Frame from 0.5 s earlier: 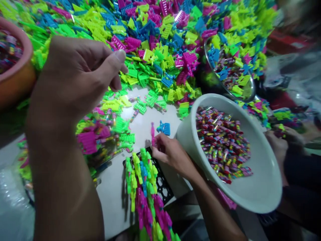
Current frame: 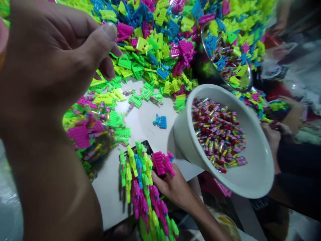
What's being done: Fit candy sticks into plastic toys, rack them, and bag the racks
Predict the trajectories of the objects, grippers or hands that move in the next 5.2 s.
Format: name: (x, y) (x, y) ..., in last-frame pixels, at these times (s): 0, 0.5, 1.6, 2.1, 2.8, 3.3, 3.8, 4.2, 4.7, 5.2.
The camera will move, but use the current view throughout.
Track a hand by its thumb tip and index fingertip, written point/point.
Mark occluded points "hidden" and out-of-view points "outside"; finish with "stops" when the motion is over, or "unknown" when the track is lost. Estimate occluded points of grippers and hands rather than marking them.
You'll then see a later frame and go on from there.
pink toy with candy stick: (163, 163) (157, 177) hidden hidden hidden hidden hidden hidden hidden hidden
green toy with candy stick: (135, 100) (135, 100) (174, 177) (173, 180) hidden hidden hidden hidden hidden hidden
green toy with candy stick: (147, 92) (147, 92) (147, 92) (147, 92) (147, 92) (164, 134) (173, 184) hidden hidden hidden
yellow toy with candy stick: (118, 96) (118, 96) (118, 96) (118, 96) (118, 96) (118, 96) (118, 96) (118, 96) (118, 96) (137, 111)
right hand: (150, 170)/(148, 174) (156, 147)/(146, 141) (156, 177)/(153, 177) (155, 182)/(152, 181) (158, 108)/(156, 104) (155, 141)/(156, 142) (160, 191)/(156, 189) (160, 200)/(155, 205) (146, 112)/(135, 106) (143, 120)/(145, 123)

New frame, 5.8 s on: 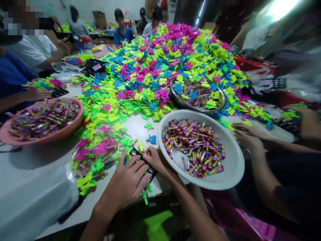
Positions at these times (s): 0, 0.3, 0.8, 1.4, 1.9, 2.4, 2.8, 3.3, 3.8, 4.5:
black rack with colorful toys: (140, 167) (133, 177) (129, 180) (129, 180) (129, 180) (129, 180) (131, 183) (132, 200) (138, 204) (136, 198)
yellow toy with candy stick: (140, 146) (158, 168) (151, 183) hidden hidden hidden hidden hidden hidden hidden
green toy with candy stick: hidden hidden hidden hidden hidden (148, 158) (155, 172) (138, 163) (142, 162) hidden
left hand: (148, 174)/(149, 172) (133, 181)/(139, 180) (106, 211)/(118, 202) outside unknown
right hand: (144, 154)/(146, 155) (151, 182)/(150, 184) (144, 191)/(142, 187) (145, 203)/(137, 193) (137, 149)/(133, 144) (146, 164)/(146, 160) (150, 176)/(148, 175) (129, 168)/(132, 169) (134, 173)/(133, 172) (134, 154)/(133, 149)

